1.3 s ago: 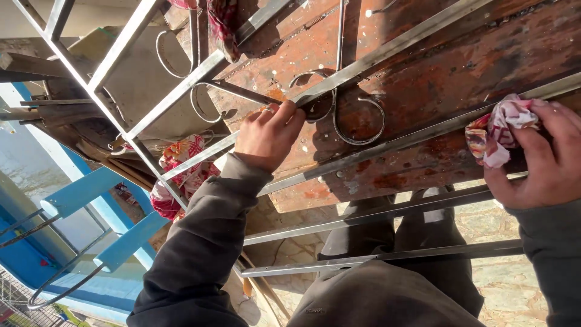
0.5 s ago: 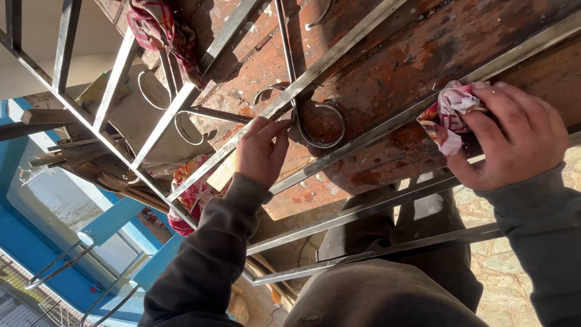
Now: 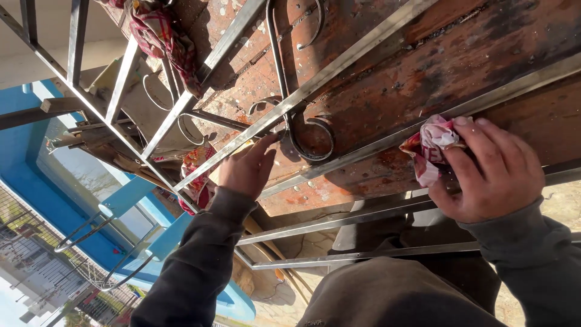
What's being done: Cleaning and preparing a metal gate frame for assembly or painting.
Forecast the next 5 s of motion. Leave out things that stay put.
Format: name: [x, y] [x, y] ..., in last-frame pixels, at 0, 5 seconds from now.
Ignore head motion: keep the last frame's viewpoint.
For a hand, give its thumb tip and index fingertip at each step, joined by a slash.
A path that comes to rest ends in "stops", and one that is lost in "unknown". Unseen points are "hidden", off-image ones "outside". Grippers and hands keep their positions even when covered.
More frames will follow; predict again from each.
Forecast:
left hand: [272, 152]/[274, 133] [260, 157]/[259, 149]

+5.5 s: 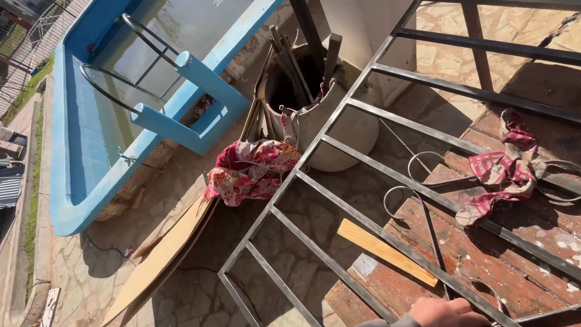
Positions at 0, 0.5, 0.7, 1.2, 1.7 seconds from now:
left hand: [454, 323]/[465, 312] outside/[452, 318] outside/[338, 305] [294, 323]/[285, 299] outside

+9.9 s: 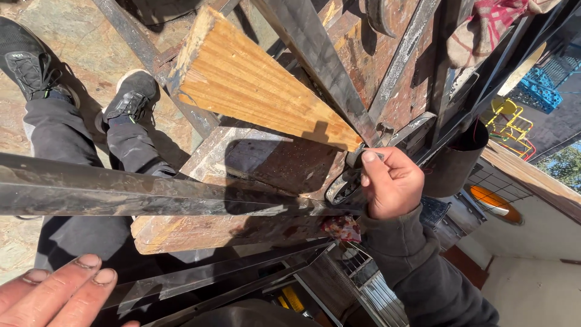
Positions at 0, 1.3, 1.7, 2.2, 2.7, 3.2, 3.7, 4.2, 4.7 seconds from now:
left hand: [121, 309]/[103, 271] [136, 307]/[111, 265] [134, 312]/[110, 268] [142, 317]/[116, 270] [141, 320]/[114, 272] [136, 314]/[110, 273] [140, 315]/[118, 275] [149, 311]/[131, 268] [163, 300]/[145, 262]
right hand: [365, 161]/[362, 158] [361, 164]/[360, 156] [360, 172]/[359, 164] [368, 176]/[366, 169] [361, 176]/[361, 166] [351, 169]/[349, 158] [354, 175]/[349, 166] [356, 178]/[355, 168] [363, 172]/[362, 163]

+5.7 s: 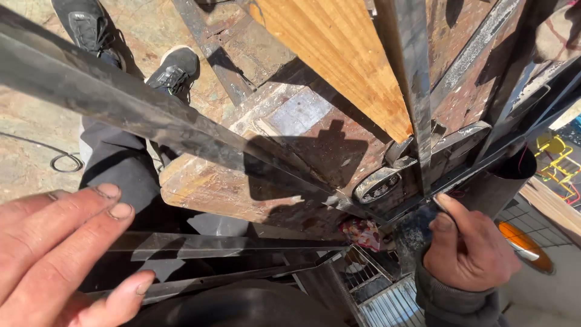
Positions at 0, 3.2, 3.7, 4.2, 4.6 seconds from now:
small red and white floral rag: [361, 233] [408, 186] [378, 202] [328, 193] [320, 182]
left hand: [151, 266]/[119, 216] [412, 222]/[426, 203] [397, 231]/[406, 199] [341, 228]/[366, 205] [342, 191]/[347, 183]

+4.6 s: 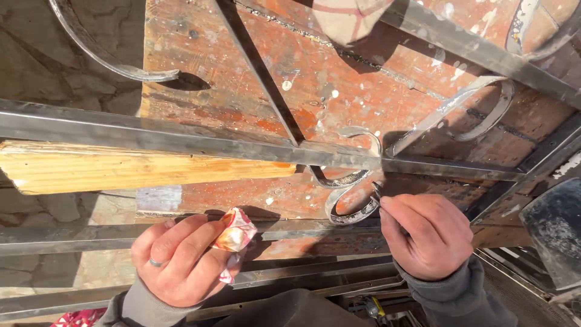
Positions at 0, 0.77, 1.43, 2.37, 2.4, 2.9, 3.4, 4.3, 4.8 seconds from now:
small red and white floral rag: [233, 236] [253, 240] [248, 235] [328, 282] [333, 276] [320, 225] stops
small dark piece of sandpaper: [377, 191] hidden hidden [373, 268] [378, 260] hidden hidden [377, 169] [382, 172]
left hand: [234, 244]/[228, 237] [228, 239]/[214, 242] [213, 249]/[206, 243] [369, 289]/[373, 279] [372, 277]/[378, 266] [367, 187]/[376, 172] [355, 191]/[363, 177] [370, 184]/[377, 173] [376, 185]/[382, 175]
right hand: [386, 205]/[390, 200] [357, 167]/[336, 152] [347, 173]/[345, 162] [368, 275]/[374, 265] [378, 273]/[386, 259] [430, 237]/[444, 227] [431, 235]/[442, 224] [431, 243]/[440, 226] [355, 229]/[356, 229]

